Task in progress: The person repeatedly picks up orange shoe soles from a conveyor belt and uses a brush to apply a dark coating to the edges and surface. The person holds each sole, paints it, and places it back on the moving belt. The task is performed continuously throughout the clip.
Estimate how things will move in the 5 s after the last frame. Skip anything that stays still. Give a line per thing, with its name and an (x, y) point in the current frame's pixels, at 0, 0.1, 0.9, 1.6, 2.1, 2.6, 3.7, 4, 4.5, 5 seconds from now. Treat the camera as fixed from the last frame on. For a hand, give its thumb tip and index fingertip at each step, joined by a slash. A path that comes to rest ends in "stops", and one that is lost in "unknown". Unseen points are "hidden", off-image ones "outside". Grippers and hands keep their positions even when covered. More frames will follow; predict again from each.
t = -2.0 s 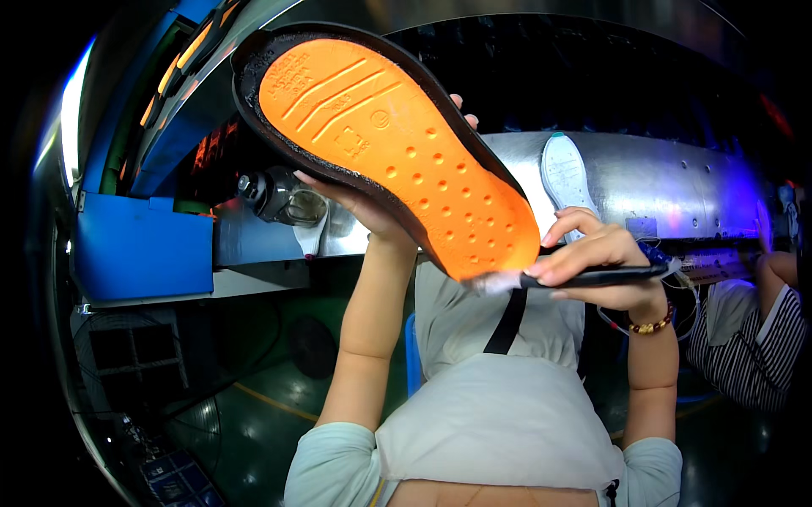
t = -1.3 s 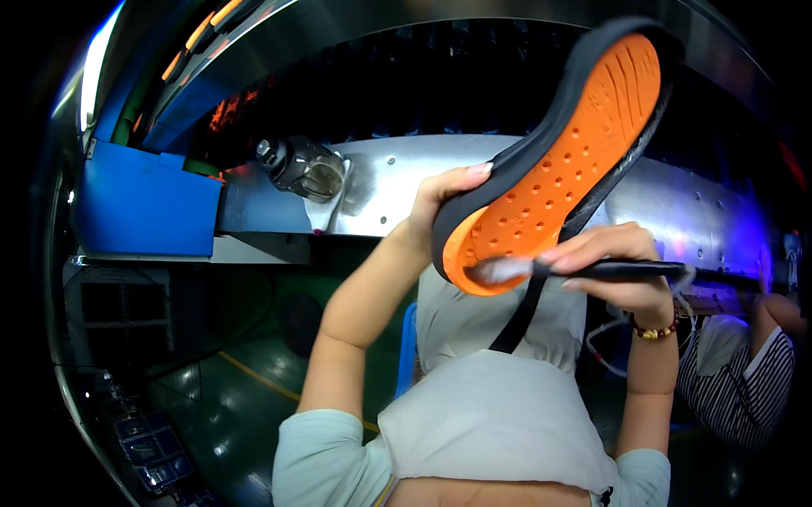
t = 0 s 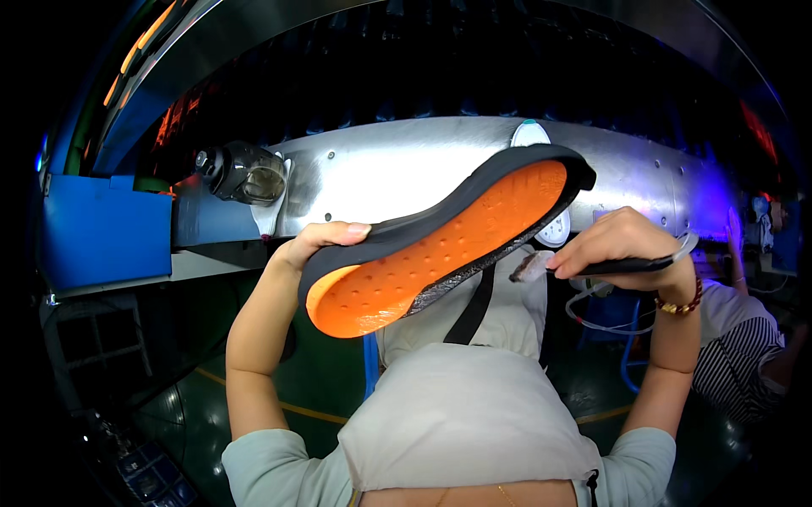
black-handled brush with feed tube: (594, 266) (591, 231) (621, 226) (603, 222) (596, 204) (596, 186) (530, 197) (518, 209) (542, 208) (558, 254)
orange shoe sole with black rim: (447, 241) (446, 234) (476, 133) outside outside outside hidden hidden hidden hidden
orange shoe sole with black rim: hidden hidden hidden hidden hidden (453, 183) (459, 191) (434, 172) (384, 133) (368, 102)
left hand: (357, 231)/(385, 232) (350, 228)/(380, 232) (376, 152)/(428, 149) outside outside (398, 148)/(466, 141) (377, 146)/(446, 117) (341, 143)/(414, 102) (277, 134)/(357, 73) (246, 96)/(336, 36)
right hand: (580, 270)/(567, 260) (580, 248)/(567, 235) (623, 236)/(614, 217) (598, 221)/(598, 207) (598, 207)/(602, 199) (597, 187)/(596, 175) (496, 213)/(487, 192) (502, 227)/(494, 208) (522, 244)/(516, 222) (551, 272)/(549, 250)

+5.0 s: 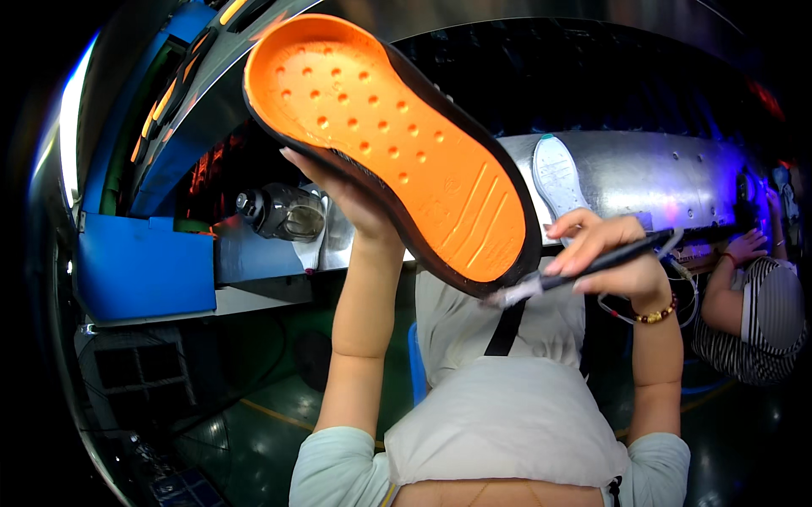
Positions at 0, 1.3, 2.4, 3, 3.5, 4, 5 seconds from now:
black-handled brush with feed tube: (577, 269) (555, 252) (610, 284) (525, 266) (548, 283) (560, 266) (575, 265)
orange shoe sole with black rim: (396, 152) (508, 133) (482, 243) (473, 201) (438, 183) (405, 151) (529, 221)
left hand: (286, 154)/(357, 91) (410, 153)/(460, 141) (372, 201)/(420, 200) (406, 180)/(470, 160) (361, 179)/(441, 128) (308, 178)/(387, 98) (478, 194)/(507, 220)
right hand: (573, 286)/(568, 266) (552, 289)/(546, 270) (601, 301)/(593, 285) (518, 260)/(517, 252) (537, 281)/(529, 266) (553, 287)/(546, 267) (574, 291)/(559, 285)

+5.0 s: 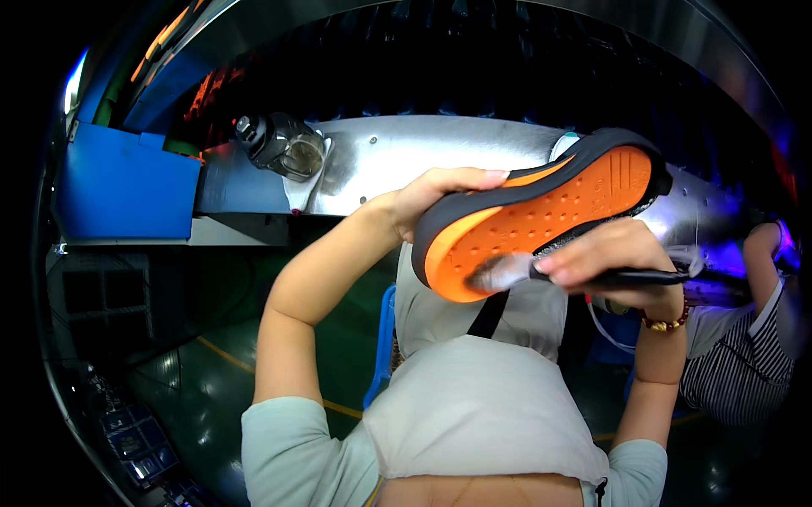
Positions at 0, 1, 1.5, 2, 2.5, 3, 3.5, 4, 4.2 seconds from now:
black-handled brush with feed tube: (577, 273) (611, 262) (593, 240) (557, 216) (583, 163) (517, 223) (642, 224) (631, 235) (628, 233)
orange shoe sole with black rim: (540, 215) (497, 229) (512, 195) (516, 176) (511, 179) (483, 160) (492, 69) outside outside
left hand: (496, 175)/(517, 208) (406, 205)/(432, 225) (431, 189)/(472, 196) (445, 172)/(482, 175) (455, 184)/(493, 182) (440, 169)/(473, 167) (336, 101)/(408, 72) unknown
right hand: (570, 298)/(557, 288) (604, 275)/(597, 264) (585, 254)/(574, 233) (556, 218)/(553, 206) (574, 164)/(581, 152) (514, 227)/(509, 207) (665, 243)/(648, 222) (658, 248)/(640, 230) (653, 247)/(637, 229)

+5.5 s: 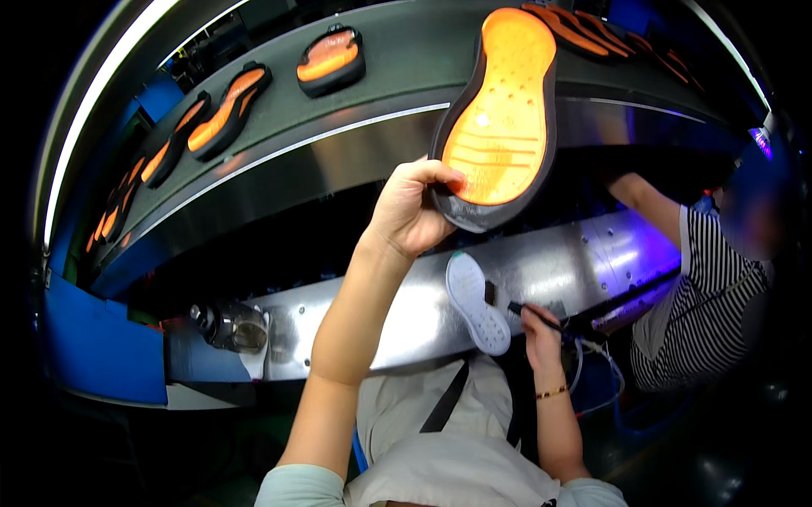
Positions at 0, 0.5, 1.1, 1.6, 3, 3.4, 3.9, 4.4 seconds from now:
black-handled brush with feed tube: (525, 313) (520, 300) (430, 286) (447, 308) (476, 382) (458, 353) (452, 363) (458, 400)
orange shoe sole with black rim: (501, 120) (396, 335) (420, 331) (408, 343) (338, 299) (378, 269) (375, 271) (389, 277)
left hand: (451, 171)/(456, 138) (354, 315)/(414, 292) (364, 309)/(417, 287) (344, 314)/(394, 288) (259, 299)/(302, 248) (297, 340)/(357, 291) (316, 328)/(345, 295) (322, 305)/(357, 284)
right hand: (526, 314)/(528, 304) (520, 303)/(519, 292) (418, 297)/(415, 283) (437, 326)/(431, 314) (477, 394)/(464, 382) (462, 365)/(455, 351) (452, 377)/(443, 361) (447, 412)/(431, 397)

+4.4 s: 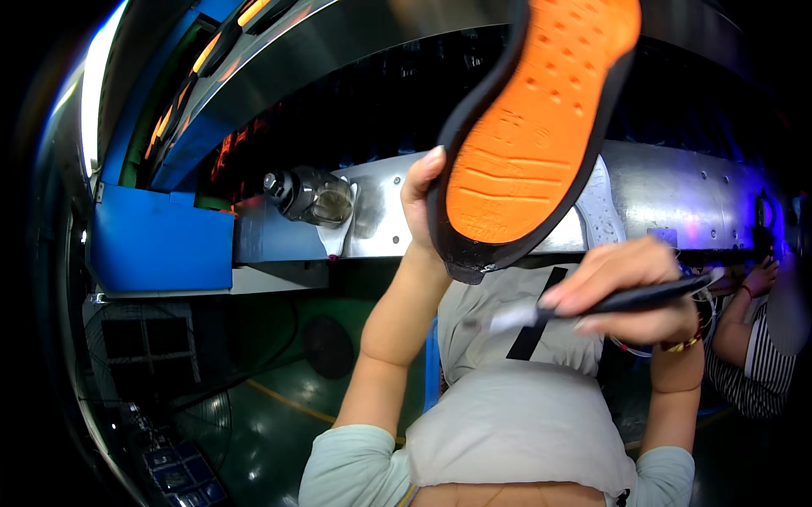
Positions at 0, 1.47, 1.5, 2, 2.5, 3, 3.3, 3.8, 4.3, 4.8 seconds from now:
black-handled brush with feed tube: (596, 303) (600, 215) (594, 205) (561, 297) (592, 269) (595, 293) (599, 293) (585, 307) (599, 307) (624, 295)
orange shoe sole with black rim: (535, 127) (532, 205) (536, 211) (500, 201) (516, 209) (467, 168) (459, 166) (522, 155) (561, 252) (526, 275)
left hand: (437, 154)/(489, 131) (481, 178)/(542, 173) (483, 179)/(544, 174) (443, 184)/(511, 171) (442, 185)/(515, 162) (381, 172)/(457, 114) (367, 172)/(446, 110) (431, 219)/(492, 185) (525, 221)/(537, 243) (494, 237)/(500, 257)
right hand: (577, 316)/(567, 292) (592, 220)/(587, 204) (590, 212)/(585, 197) (549, 287)/(546, 278) (579, 267)/(572, 249) (583, 308)/(578, 296) (593, 307)/(587, 289) (586, 323)/(580, 303) (602, 330)/(589, 321) (623, 306)/(611, 296)

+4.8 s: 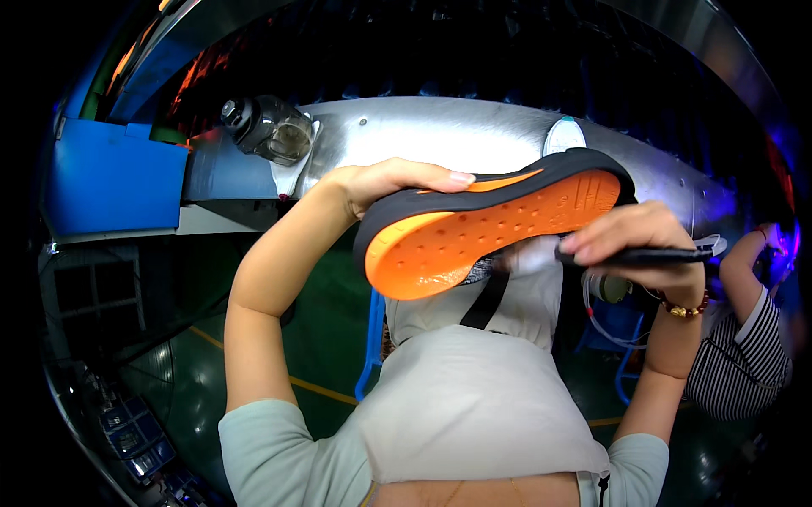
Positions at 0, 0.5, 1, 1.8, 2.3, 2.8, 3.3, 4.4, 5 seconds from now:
black-handled brush with feed tube: (596, 256) (605, 272) (571, 223) (623, 214) (621, 230) (613, 226) (636, 227) (558, 264) (587, 184)
orange shoe sole with black rim: (492, 223) (471, 225) (506, 193) hidden hidden hidden hidden hidden hidden
orange shoe sole with black rim: hidden hidden hidden hidden hidden hidden (596, 185) (481, 155) (523, 179)
left hand: (465, 175)/(467, 202) (398, 185)/(413, 206) (425, 174)/(462, 178) unknown
right hand: (594, 267)/(583, 254) (593, 282)/(584, 267) (576, 231)/(565, 207) (637, 223)/(631, 209) (617, 233)/(623, 220) (610, 227)/(613, 217) (627, 216)/(629, 207) (540, 264)/(537, 251) (574, 201)/(570, 180)

